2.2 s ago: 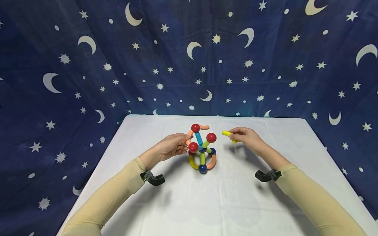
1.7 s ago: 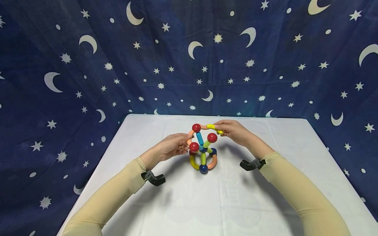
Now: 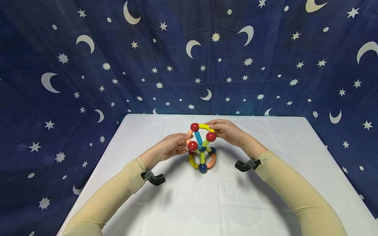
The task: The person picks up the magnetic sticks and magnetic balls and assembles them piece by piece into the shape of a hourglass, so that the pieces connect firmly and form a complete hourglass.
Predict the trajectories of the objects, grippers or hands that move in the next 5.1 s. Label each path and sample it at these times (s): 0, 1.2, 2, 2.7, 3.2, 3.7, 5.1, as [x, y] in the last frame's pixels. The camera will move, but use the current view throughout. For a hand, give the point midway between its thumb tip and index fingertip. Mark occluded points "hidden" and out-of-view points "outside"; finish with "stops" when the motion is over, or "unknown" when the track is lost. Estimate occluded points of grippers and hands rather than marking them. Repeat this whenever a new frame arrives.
yellow curved magnetic stick: [208, 128] [208, 128] [208, 128] [208, 128] [208, 127] [208, 127] [189, 128]
left hand: [191, 138] [191, 136] [190, 135] [191, 132] [197, 126] [198, 126] [185, 138]
right hand: [208, 126] [208, 126] [208, 127] [209, 126] [210, 127] [217, 151] [206, 132]

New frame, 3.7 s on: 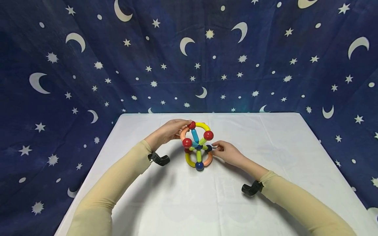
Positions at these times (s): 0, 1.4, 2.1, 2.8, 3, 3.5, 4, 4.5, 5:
yellow curved magnetic stick: [204, 125] [184, 126] stops
peach curved magnetic stick: hidden hidden hidden [220, 138] [228, 146] [235, 152] [237, 153] [236, 153] [232, 152]
left hand: [193, 124] [180, 137] stops
right hand: [213, 149] [202, 130] [202, 126] [224, 140] [233, 148] [238, 153] [240, 149] [236, 151] [233, 154]

